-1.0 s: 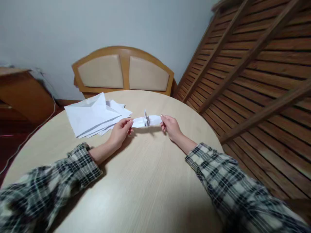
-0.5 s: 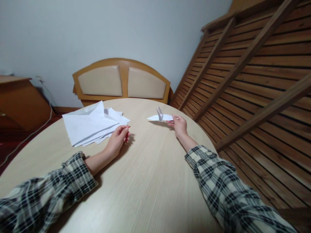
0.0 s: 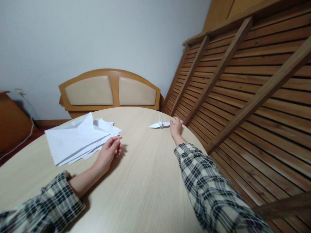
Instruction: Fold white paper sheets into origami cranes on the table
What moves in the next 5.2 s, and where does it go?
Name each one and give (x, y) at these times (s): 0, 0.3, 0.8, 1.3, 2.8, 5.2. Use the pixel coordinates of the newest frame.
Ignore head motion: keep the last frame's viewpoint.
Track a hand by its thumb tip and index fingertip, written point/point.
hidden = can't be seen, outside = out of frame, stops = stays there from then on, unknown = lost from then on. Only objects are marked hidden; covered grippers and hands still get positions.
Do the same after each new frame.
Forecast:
creased white paper sheet: (74, 138) (74, 138) (74, 138) (70, 137) (128, 141) (127, 143)
left hand: (122, 140)/(121, 139) (122, 141)/(121, 139) (123, 145)/(124, 143) (94, 143)/(94, 135) (113, 141)/(105, 128) unknown
right hand: (172, 121)/(173, 118) (167, 127)/(164, 124) (166, 128)/(164, 126) (171, 124)/(170, 120) (143, 140)/(142, 135) (144, 138)/(143, 136)

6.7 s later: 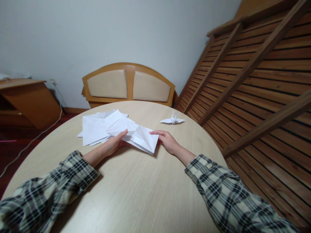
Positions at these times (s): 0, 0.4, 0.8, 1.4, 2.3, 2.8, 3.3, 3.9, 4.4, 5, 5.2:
creased white paper sheet: (134, 135) (135, 135) (138, 143) (140, 144) (140, 143) (142, 140) (144, 143) stops
left hand: (129, 130)/(134, 132) (131, 133)/(131, 132) (134, 139)/(135, 136) (136, 139)/(138, 138) (140, 143)/(140, 144) (137, 136)/(137, 141) (140, 140)/(138, 146) stops
right hand: (154, 137)/(150, 133) (156, 135)/(151, 136) (150, 136)/(148, 140) (148, 139)/(150, 141) (147, 141)/(149, 143) (148, 140)/(149, 142) (148, 139)/(147, 141) (151, 134)/(152, 140) (151, 136)/(152, 137) (155, 129)/(156, 135) (155, 129)/(159, 135)

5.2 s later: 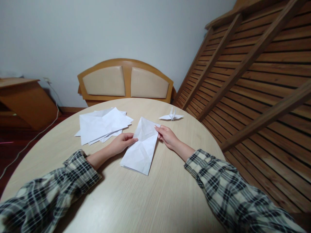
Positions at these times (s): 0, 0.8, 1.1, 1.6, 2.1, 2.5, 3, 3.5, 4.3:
creased white paper sheet: (142, 142) (142, 138) (141, 133) (142, 132) (138, 127) (139, 125) (136, 122) (142, 126) (145, 130)
left hand: (139, 140)/(137, 144) (137, 137)/(138, 139) (136, 133)/(135, 136) (140, 139)/(141, 135) (136, 134)/(133, 137) (139, 138)/(137, 130) (135, 133)/(132, 131) (135, 133)/(136, 131) (138, 136)/(139, 136)
right hand: (154, 126)/(158, 132) (158, 121)/(155, 130) (147, 134)/(152, 141) (148, 132)/(153, 139) (147, 138)/(150, 141) (147, 137)/(150, 140) (146, 140)/(147, 139) (146, 139)/(148, 140) (151, 128)/(153, 136)

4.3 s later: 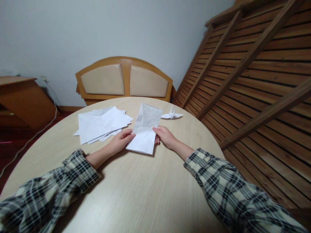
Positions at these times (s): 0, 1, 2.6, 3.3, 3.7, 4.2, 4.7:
creased white paper sheet: (145, 129) (142, 135) (133, 125) (131, 125) (134, 127) (134, 125) (132, 123)
right hand: (150, 127)/(153, 135) (147, 133)/(151, 138) (148, 129)/(149, 134) (158, 132)/(153, 120) (157, 134)/(149, 128) (156, 137)/(149, 137) (153, 133)/(151, 134)

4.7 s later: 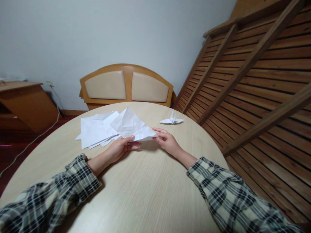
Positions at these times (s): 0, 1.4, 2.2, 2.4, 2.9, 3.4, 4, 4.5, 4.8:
creased white paper sheet: (134, 127) (134, 130) (140, 137) (141, 138) (143, 138) (143, 138) (142, 136) (142, 135) (140, 130)
left hand: (136, 137)/(139, 140) (138, 139)/(138, 144) (141, 145)/(139, 149) (143, 145)/(141, 149) (143, 146)/(141, 150) (143, 145)/(141, 149) (143, 145)/(140, 150) (143, 143)/(141, 147) (142, 138)/(141, 144)
right hand: (154, 138)/(152, 139) (151, 141)/(151, 133) (149, 140)/(149, 143) (150, 141)/(151, 144) (151, 142)/(150, 143) (152, 141)/(151, 142) (150, 145)/(148, 143) (148, 144)/(147, 140) (147, 140)/(147, 139)

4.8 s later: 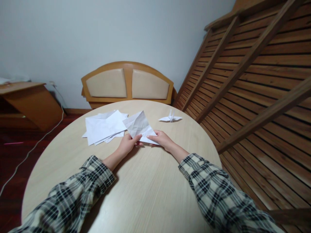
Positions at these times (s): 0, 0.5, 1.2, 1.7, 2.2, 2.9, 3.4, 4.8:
left hand: (142, 135)/(141, 141) (142, 135)/(138, 145) (140, 136)/(137, 122) (138, 131)/(142, 127) (131, 127)/(134, 125) (138, 134)/(138, 127) (138, 136)/(138, 127) (136, 129)/(139, 128)
right hand: (146, 137)/(146, 136) (149, 137)/(151, 138) (154, 130)/(154, 133) (157, 127)/(151, 132) (155, 131)/(155, 131) (154, 137)/(155, 124) (153, 138)/(157, 121) (157, 136)/(151, 132)

